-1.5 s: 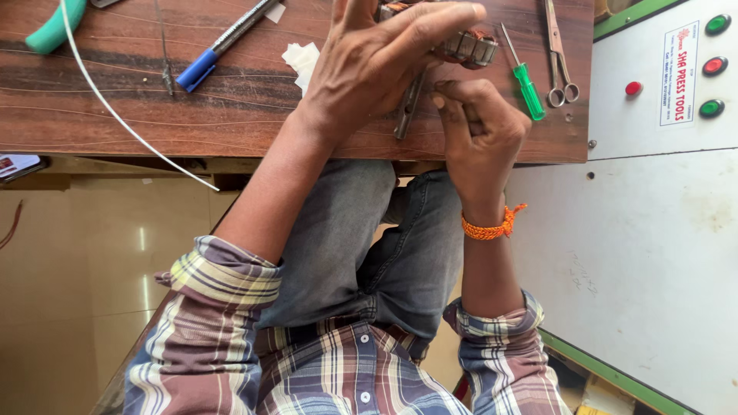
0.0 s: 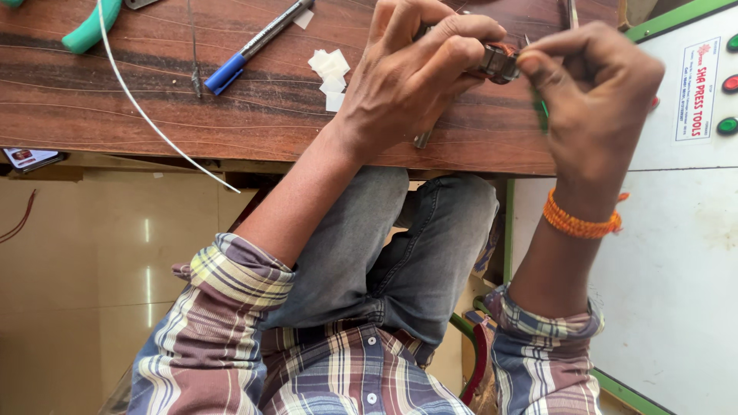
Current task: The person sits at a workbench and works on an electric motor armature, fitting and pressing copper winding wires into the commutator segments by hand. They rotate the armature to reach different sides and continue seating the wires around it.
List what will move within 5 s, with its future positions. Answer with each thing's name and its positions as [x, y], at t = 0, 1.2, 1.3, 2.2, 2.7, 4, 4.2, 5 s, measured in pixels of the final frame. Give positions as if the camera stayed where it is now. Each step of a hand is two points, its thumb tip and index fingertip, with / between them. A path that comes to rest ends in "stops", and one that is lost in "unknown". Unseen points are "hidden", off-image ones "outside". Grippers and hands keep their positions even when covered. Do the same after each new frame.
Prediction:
thin copper wire strand: hidden [467, 104] [469, 101] hidden hidden [498, 99] hidden hidden
left hand: [480, 78]/[472, 60] [449, 86]/[441, 84] [451, 81]/[441, 78] [439, 75]/[444, 62] [444, 82]/[446, 76] [474, 80]/[488, 52] [463, 103]/[493, 86] [453, 74]/[449, 79]
right hand: [520, 51]/[534, 54] [476, 116]/[482, 112] [480, 104]/[492, 102] [473, 25]/[473, 27] [467, 23]/[476, 23] [514, 99]/[524, 100] [476, 106]/[486, 113] [508, 24]/[516, 29]

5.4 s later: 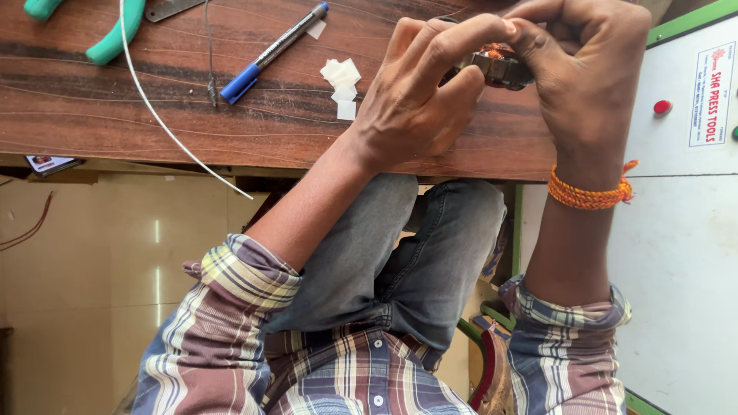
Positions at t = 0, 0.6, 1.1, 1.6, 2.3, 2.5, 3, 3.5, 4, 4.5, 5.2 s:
copper-wound motor armature: [480, 65] [470, 63] [470, 63] [468, 63] [466, 63] [458, 62] [469, 62] [459, 58] stops
left hand: [460, 89]/[460, 91] [490, 106]/[485, 74] [479, 96]/[473, 3] [484, 95]/[503, 49] [473, 90]/[501, 51] [468, 98]/[499, 56] [487, 124]/[503, 49] [465, 327]/[498, 315] [407, 167]/[471, 137] [436, 119]/[465, 98] [452, 92]/[440, 98]
right hand: [506, 16]/[507, 15] [560, 38]/[571, 35] [563, 62]/[568, 59] [454, 165]/[461, 163] [546, 163]/[537, 150] [523, 124]/[514, 107] [472, 108]/[470, 116] [467, 119]/[458, 126] [460, 111]/[455, 111] [455, 114]/[454, 106] [499, 21]/[500, 20]

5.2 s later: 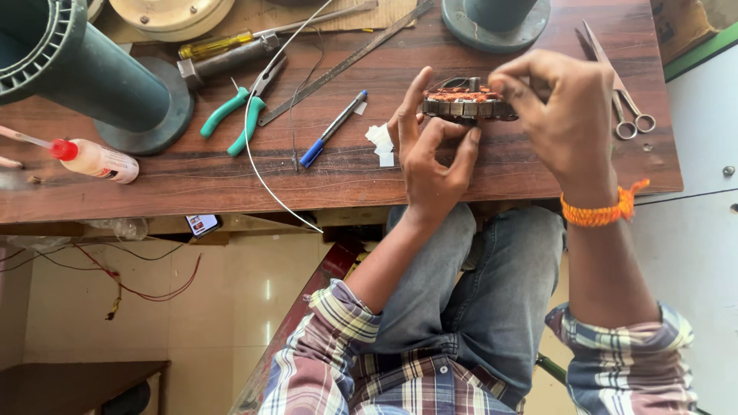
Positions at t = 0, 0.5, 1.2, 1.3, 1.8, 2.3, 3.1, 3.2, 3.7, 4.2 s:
thin copper wire strand: hidden [520, 85] [512, 116] [511, 120] [505, 139] hidden hidden hidden [505, 143] hidden
left hand: [474, 132]/[464, 139] [494, 133]/[490, 110] [482, 140]/[494, 118] [478, 142]/[505, 118] [478, 135]/[477, 130] [476, 127]/[461, 131] [487, 136]/[495, 116] [490, 143]/[512, 130] [484, 136]/[474, 135] [482, 127]/[467, 129]
right hand: [499, 73]/[501, 71] [532, 74]/[542, 71] [507, 136]/[508, 137] [503, 137]/[506, 139] [523, 149]/[530, 147] [491, 66]/[489, 66] [512, 131]/[519, 132] [510, 135]/[517, 141] [520, 149]/[523, 147] [505, 68]/[500, 66]

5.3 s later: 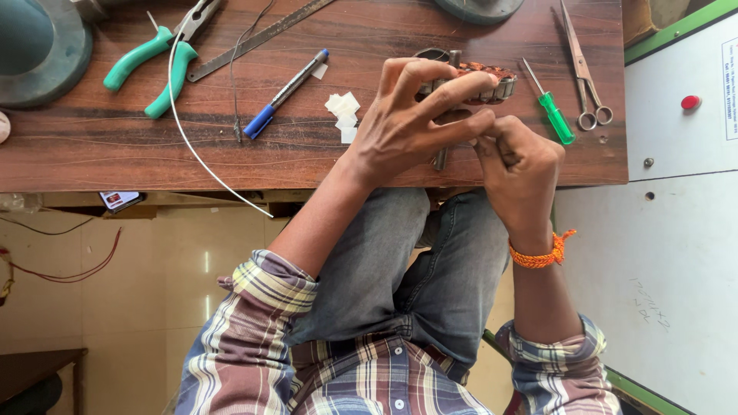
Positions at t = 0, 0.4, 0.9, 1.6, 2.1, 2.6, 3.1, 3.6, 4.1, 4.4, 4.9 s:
left hand: [466, 127]/[485, 118] [466, 110]/[443, 116] [456, 109]/[446, 110] [464, 125]/[499, 109] [460, 117]/[459, 119] [454, 112]/[441, 119] [462, 124]/[468, 115] [465, 106]/[484, 68] [450, 125]/[466, 119] [461, 112]/[443, 111] [452, 103]/[438, 104]
right hand: [478, 132]/[478, 131] [496, 128]/[503, 130] [481, 46]/[482, 43] [494, 120]/[503, 122] [493, 131]/[499, 128] [483, 58]/[486, 55] [489, 40]/[493, 40] [506, 115]/[511, 112] [466, 131]/[470, 134] [482, 135]/[488, 132] [479, 51]/[483, 46]

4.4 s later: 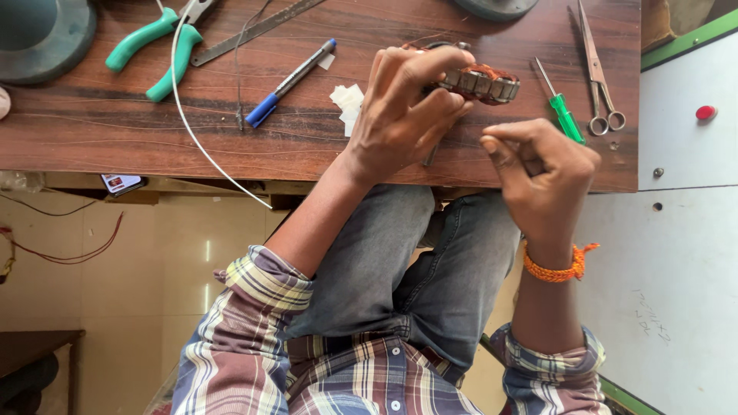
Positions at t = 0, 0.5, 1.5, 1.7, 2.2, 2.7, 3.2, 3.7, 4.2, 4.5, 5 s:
thin copper wire strand: [475, 128] [486, 122] [510, 108] [508, 113] [493, 121] [479, 128] hidden hidden hidden hidden [477, 141]
left hand: [469, 110]/[451, 109] [461, 100]/[446, 101] [479, 110]/[479, 79] [478, 110]/[479, 72] [464, 121]/[497, 100] [463, 111]/[460, 106] [463, 102]/[451, 103] [461, 102]/[462, 96] [463, 102]/[458, 101] [452, 105]/[457, 95] [463, 118]/[462, 117]
right hand: [490, 135]/[496, 132] [491, 47]/[496, 42] [522, 114]/[526, 107] [525, 116]/[532, 112] [477, 132]/[475, 123] [494, 135]/[497, 130] [494, 51]/[497, 52] [495, 24]/[494, 32] [526, 122]/[529, 119] [482, 135]/[477, 130] [493, 147]/[495, 144]

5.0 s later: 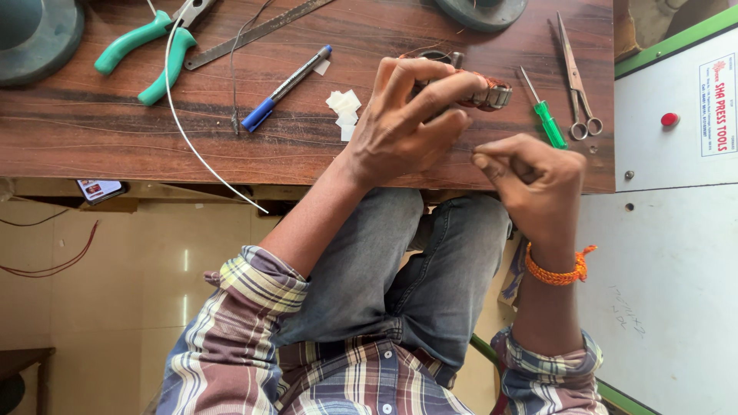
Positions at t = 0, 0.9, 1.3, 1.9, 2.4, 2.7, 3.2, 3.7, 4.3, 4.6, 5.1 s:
thin copper wire strand: [467, 145] hidden hidden hidden hidden [471, 126] hidden hidden hidden [472, 126] hidden
left hand: [455, 123]/[454, 122] [452, 111]/[452, 109] [462, 109]/[459, 100] [455, 104]/[480, 81] [455, 125]/[475, 121] [452, 119]/[440, 120] [452, 115]/[445, 113] [461, 111]/[451, 110] [455, 126]/[466, 124] [452, 121]/[446, 120] [447, 119]/[441, 118]
right hand: [482, 150]/[485, 147] [524, 64]/[527, 62] [499, 124]/[498, 120] [499, 125]/[497, 124] [475, 142]/[475, 138] [489, 133]/[495, 127] [483, 54]/[482, 50] [519, 110]/[524, 109] [467, 149]/[471, 146] [489, 129]/[495, 128] [480, 50]/[481, 49]

